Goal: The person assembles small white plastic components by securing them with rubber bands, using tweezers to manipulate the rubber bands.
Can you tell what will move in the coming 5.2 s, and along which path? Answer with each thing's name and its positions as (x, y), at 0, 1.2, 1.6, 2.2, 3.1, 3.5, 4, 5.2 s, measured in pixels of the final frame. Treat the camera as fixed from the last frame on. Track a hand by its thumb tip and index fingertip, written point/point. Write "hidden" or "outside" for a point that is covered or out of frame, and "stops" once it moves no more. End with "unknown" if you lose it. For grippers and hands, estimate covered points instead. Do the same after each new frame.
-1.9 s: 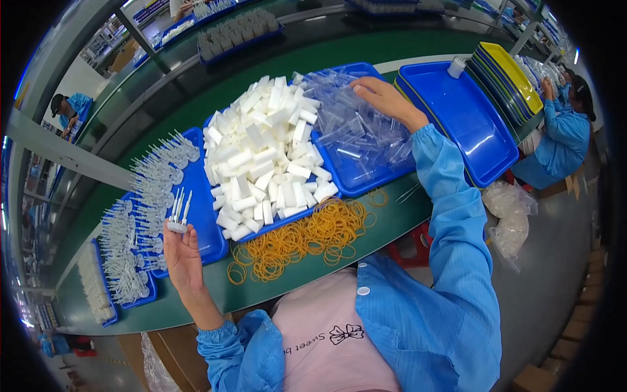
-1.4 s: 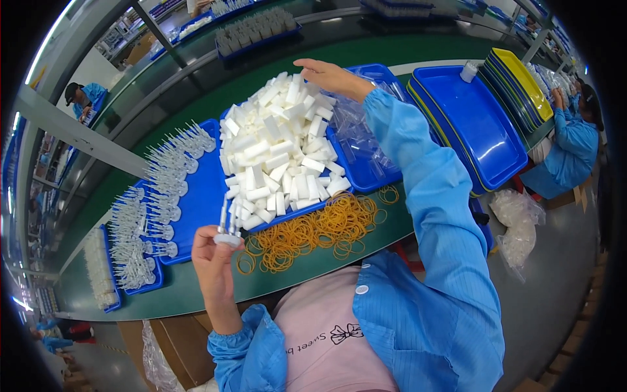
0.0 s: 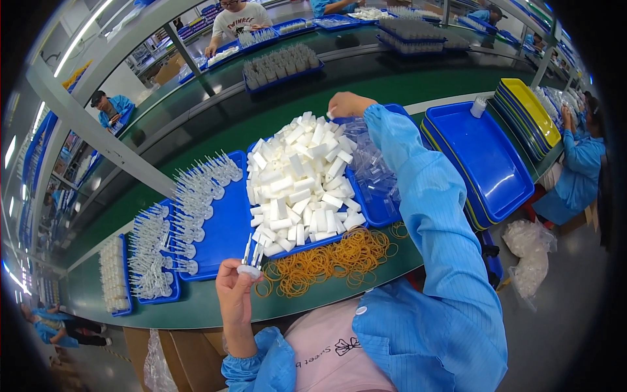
white pronged plastic base: (250, 265) (332, 271) (314, 278) (329, 280) (317, 278) (293, 267) (310, 277) (292, 279)
white foam sleeve: (330, 116) (299, 161) (357, 206) (359, 230) (328, 265) (301, 253) (321, 266) (303, 271)
white foam sleeve: hidden hidden (328, 239) (328, 239) (328, 239) (332, 240) (332, 235) (298, 266)
white foam sleeve: hidden hidden (348, 222) (348, 222) (348, 222) hidden hidden (313, 235)
left hand: (246, 272)/(240, 264) (333, 283)/(331, 274) (309, 286)/(306, 276) (323, 292)/(325, 280) (318, 286)/(311, 272) (288, 271)/(286, 259) (303, 280)/(305, 270) (286, 283)/(286, 273)
right hand: (331, 119)/(332, 117) (302, 175)/(297, 169) (362, 204)/(354, 199) (368, 215)/(362, 214) (339, 261)/(339, 250) (343, 245)/(343, 235) (342, 238)/(341, 229) (327, 236)/(322, 225)

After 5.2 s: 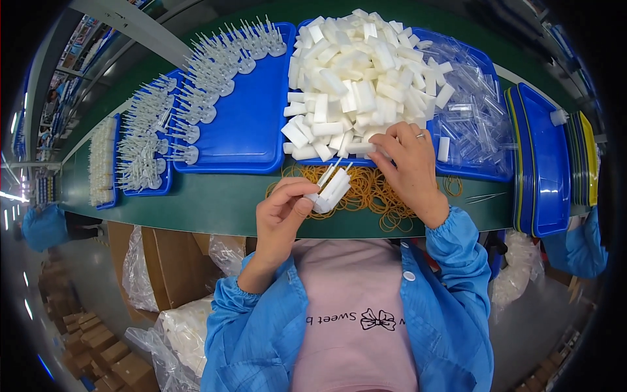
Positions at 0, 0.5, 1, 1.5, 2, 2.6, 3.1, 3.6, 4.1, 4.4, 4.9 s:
white pronged plastic base: (320, 199) (328, 211) (331, 217) (350, 217) (352, 227) (356, 212) (345, 206) (366, 223) (363, 221) (369, 225) (360, 210)
white foam sleeve: (337, 192) (347, 206) (356, 218) (349, 198) (369, 228) (364, 195) (344, 186) (366, 202) (362, 198) (368, 195) (356, 184)
white foam sleeve: (332, 183) (342, 197) (352, 207) (357, 201) (367, 223) (372, 203) (357, 197) (381, 218) (382, 216) (385, 222) (379, 198)
white foam sleeve: (361, 149) (377, 155) (375, 174) (382, 191) (367, 219) (368, 197) (361, 190) (379, 207) (373, 207) (377, 207) (372, 188)
white foam sleeve: (444, 149) (444, 149) (444, 149) (444, 149) (444, 149) (444, 149) (457, 137) (404, 183) (400, 193) (383, 212) (373, 193)
left hand: (311, 202)/(315, 188) (315, 211)/(320, 200) (320, 215)/(328, 204) (342, 235)/(359, 225) (343, 226)/(346, 209) (346, 221)/(346, 208) (338, 210)/(342, 199) (358, 232)/(367, 224) (350, 235)/(371, 227) (360, 230)/(367, 209) (349, 218)/(347, 193)
right hand: (377, 156)/(378, 141) (388, 163)/(388, 147) (383, 175)/(380, 158) (394, 173)/(389, 173) (377, 215)/(382, 210) (425, 166)/(429, 150) (455, 142)/(462, 142) (418, 167)/(407, 170) (407, 179)/(394, 176) (389, 208)/(382, 191) (437, 101)/(446, 87)

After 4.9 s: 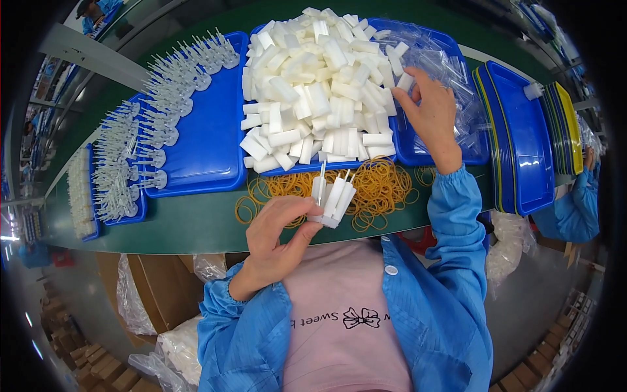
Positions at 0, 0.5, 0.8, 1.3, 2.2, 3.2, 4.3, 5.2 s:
white pronged plastic base: (325, 217) (342, 234) (345, 239) (346, 238) (345, 245) (315, 212) (329, 232) (315, 218)
white foam sleeve: (318, 190) (337, 206) (343, 213) (345, 212) (345, 220) (322, 188) hidden hidden
white foam sleeve: (344, 202) (360, 224) (367, 231) (367, 230) (366, 243) (343, 208) hidden hidden
white foam sleeve: (335, 193) (349, 211) (356, 215) (356, 215) (354, 223) (332, 195) hidden hidden
white foam sleeve: (335, 199) (357, 223) (363, 230) (363, 229) (362, 235) (329, 205) hidden hidden
white foam sleeve: (404, 84) (396, 151) (377, 169) (371, 181) (353, 226) (331, 192) hidden hidden
clear plastic cover: hidden hidden hidden hidden hidden (416, 139) (383, 201) (364, 209)
left hand: (317, 225)/(309, 201) (333, 251)/(344, 251) (338, 263)/(350, 257) (337, 265)/(351, 258) (336, 258)/(339, 248) (323, 223)/(313, 176) (337, 254)/(342, 213) (324, 217)/(324, 200)
right hand: (399, 92)/(408, 76) (397, 156)/(395, 134) (389, 169)/(370, 144) (388, 174)/(369, 153) (363, 237)/(363, 233) (421, 141)/(426, 125) (389, 212)/(406, 184) (375, 219)/(385, 194)

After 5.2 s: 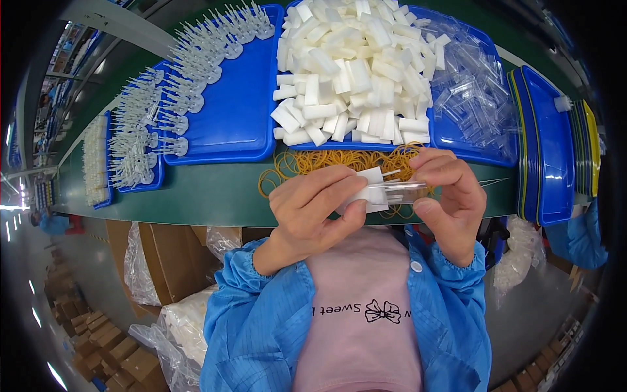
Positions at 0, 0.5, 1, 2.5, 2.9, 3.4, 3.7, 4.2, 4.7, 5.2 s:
white pronged plastic base: (347, 198) (344, 204) (354, 189) (358, 192) (341, 171) (336, 169) (344, 170) (359, 184) (359, 190) (363, 196)
clear plastic cover: (400, 193) (385, 192) (386, 176) (383, 198) (364, 177) (360, 174) (367, 176) (385, 193) (386, 199) (389, 207)
clear plastic cover: hidden hidden hidden hidden hidden hidden (449, 114) (436, 167) (434, 179) (429, 178)
left hand: (355, 198)/(358, 179) (352, 194)/(352, 182) (351, 185)/(352, 174) (363, 210)/(353, 172) (344, 185)/(338, 154) (336, 177)/(330, 142) (349, 180)/(340, 139) (363, 203)/(360, 158) (365, 209)/(362, 168) (369, 216)/(379, 185)
right hand: (410, 205)/(423, 180) (404, 204)/(411, 189) (408, 172)/(409, 160) (403, 204)/(412, 191) (420, 165)/(421, 147) (442, 115)/(440, 95) (452, 134)/(455, 115) (437, 168)/(455, 148) (432, 180)/(451, 156) (423, 184)/(443, 164)

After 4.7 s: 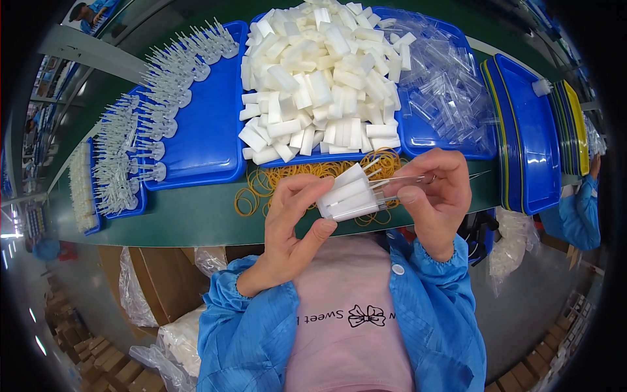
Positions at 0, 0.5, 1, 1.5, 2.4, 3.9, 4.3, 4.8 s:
white pronged plastic base: (327, 204) (332, 209) (323, 194) (317, 189) (312, 189) (330, 208) (331, 210) (326, 190)
clear plastic cover: (355, 210) (359, 218) (350, 200) (344, 194) (341, 197) (360, 207) hidden hidden
clear plastic cover: (402, 186) (396, 186) (385, 177) (378, 182) (344, 192) (358, 203) hidden hidden
left hand: (335, 222)/(328, 182) (339, 228)/(347, 197) (330, 212)/(317, 172) (320, 204)/(313, 167) (324, 211)/(314, 171) (343, 226)/(332, 179) (342, 229)/(345, 192) (334, 209)/(324, 172)
right hand: (399, 188)/(418, 160) (391, 192)/(409, 170) (397, 177)/(401, 148) (393, 178)/(407, 166) (426, 145)/(430, 129) (397, 182)/(403, 150) (395, 188)/(401, 152) (397, 174)/(398, 160)

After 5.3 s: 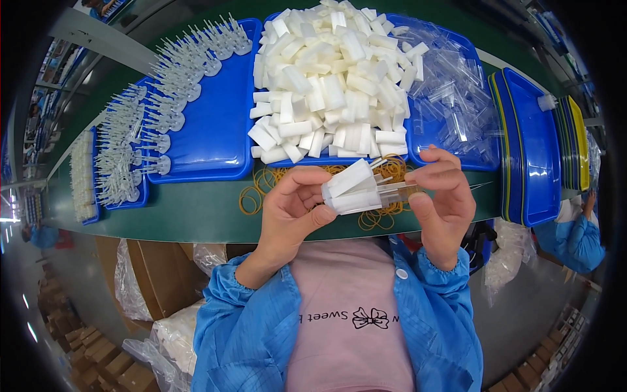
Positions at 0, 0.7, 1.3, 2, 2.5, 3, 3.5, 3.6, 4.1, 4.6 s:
white pronged plastic base: (329, 196) (338, 211) (325, 192) (323, 193) (322, 194) (347, 208) (347, 209) (347, 208) (335, 195) (330, 188)
clear plastic cover: (392, 193) (366, 211) (357, 194) (355, 196) (354, 196) (375, 207) hidden hidden hidden hidden
clear plastic cover: hidden hidden hidden hidden (435, 144) (429, 160) (404, 172) (403, 173) (395, 182) (393, 193)
left hand: (334, 216)/(329, 177) (346, 232)/(337, 193) (331, 210)/(323, 176) unknown
right hand: (411, 195)/(421, 180) (383, 217)/(394, 207) (425, 133)/(432, 108) (438, 129)/(441, 107) (434, 148)/(425, 127) (441, 165)/(445, 142) (411, 179)/(419, 152) (415, 181)/(418, 152) (419, 187)/(424, 163) (407, 195)/(415, 182)

